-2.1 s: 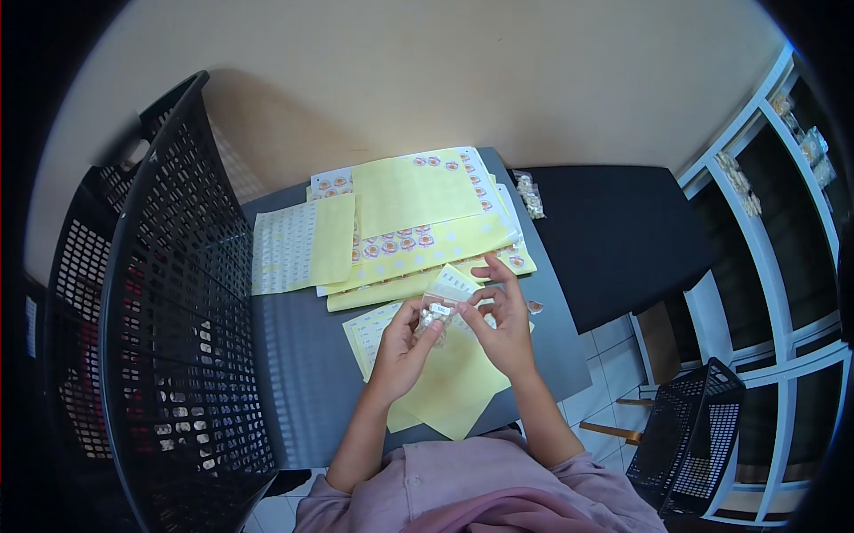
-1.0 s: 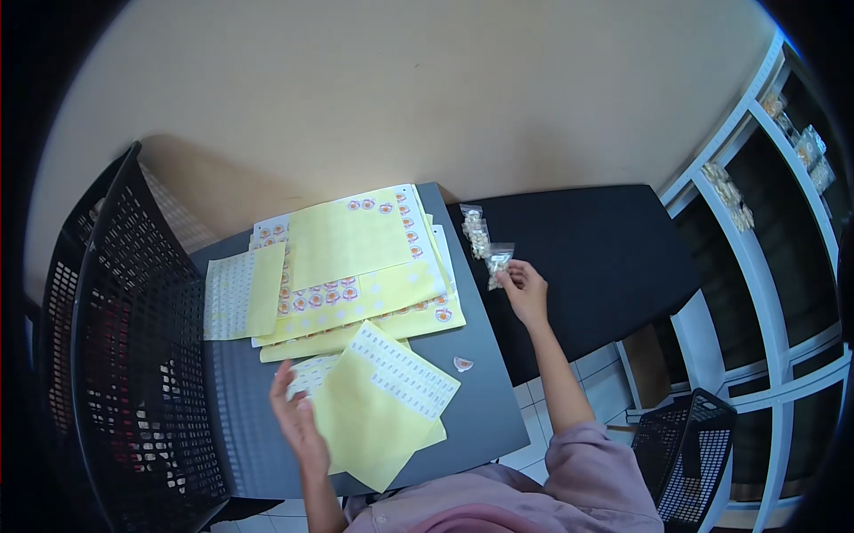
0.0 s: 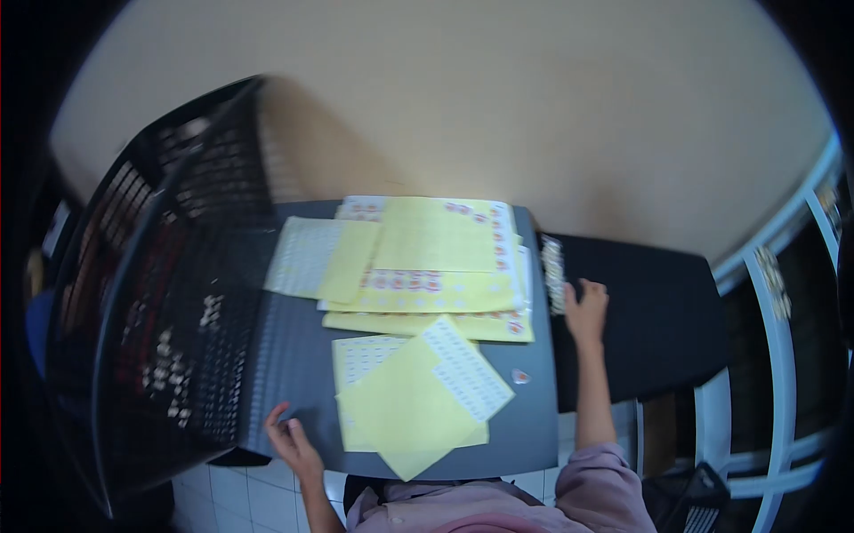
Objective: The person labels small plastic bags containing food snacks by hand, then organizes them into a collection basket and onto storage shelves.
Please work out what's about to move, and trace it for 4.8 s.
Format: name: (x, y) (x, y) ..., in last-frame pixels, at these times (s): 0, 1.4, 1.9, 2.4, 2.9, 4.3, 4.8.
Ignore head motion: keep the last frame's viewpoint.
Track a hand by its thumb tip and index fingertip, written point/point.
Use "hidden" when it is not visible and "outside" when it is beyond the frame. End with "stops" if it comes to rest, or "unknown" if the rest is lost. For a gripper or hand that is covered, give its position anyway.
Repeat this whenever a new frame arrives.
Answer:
small clear bag of white snacks: hidden (217, 324) (61, 257) (323, 193) (390, 329) (383, 303) (385, 295)
left hand: (291, 421)/(280, 406) (253, 505)/(247, 502) (253, 503)/(254, 490) (293, 491)/(303, 472) (396, 352)/(389, 320) (381, 297)/(374, 289) (366, 292)/(354, 287)
right hand: (567, 286)/(582, 281) (218, 312)/(213, 315) (66, 263)/(66, 245) (313, 205)/(322, 159) (389, 329)/(397, 307) (393, 297)/(396, 286) (403, 283)/(404, 271)

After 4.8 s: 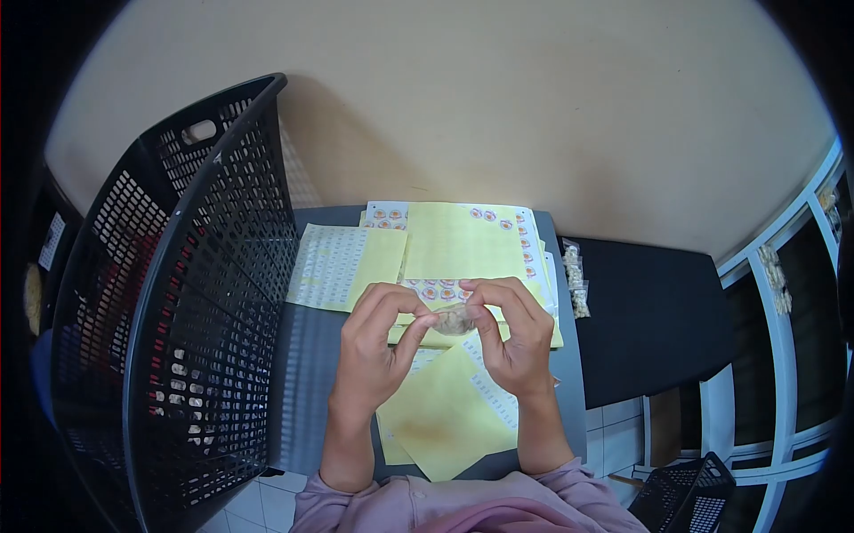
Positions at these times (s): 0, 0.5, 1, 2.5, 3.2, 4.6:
small clear bag of white snacks: (452, 320) (469, 340) (417, 356) (445, 348) (448, 352) (459, 362)
left hand: (430, 317)/(419, 312) (448, 332)/(447, 328) (419, 332)/(427, 342) (447, 357)/(447, 336) (455, 362)/(451, 342) (454, 365)/(457, 347)
right hand: (471, 307)/(473, 296) (497, 333)/(500, 331) (470, 393)/(485, 376) (519, 357)/(526, 342) (467, 348)/(472, 327) (460, 355)/(482, 318)

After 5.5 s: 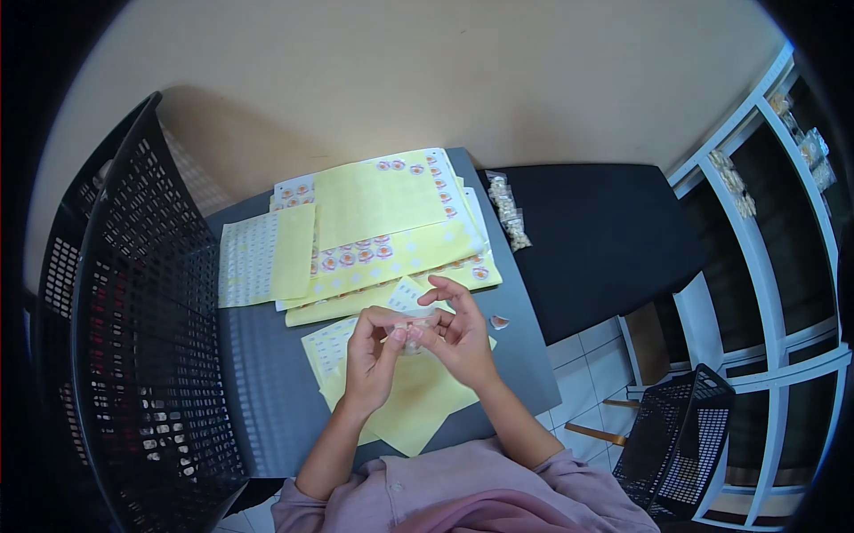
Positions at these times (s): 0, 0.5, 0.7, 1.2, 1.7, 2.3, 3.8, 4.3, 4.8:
small clear bag of white snacks: (415, 334) (537, 256) (529, 252) (524, 248) (523, 257) stops
small clear bag of white snacks: hidden hidden hidden hidden hidden (146, 512) hidden (339, 357) (314, 362)
left hand: (405, 331)/(402, 323) (432, 335)/(414, 291) (373, 356)/(358, 326) (290, 414)/(280, 394) (291, 486)/(282, 473) outside (304, 509)/(308, 511) (343, 375)/(322, 347) (332, 356)/(308, 333)
right hand: (415, 334)/(430, 279) (528, 272)/(534, 260) (531, 261)/(537, 252) (529, 258)/(539, 250) (329, 188)/(320, 128) (85, 445)/(84, 437) unknown

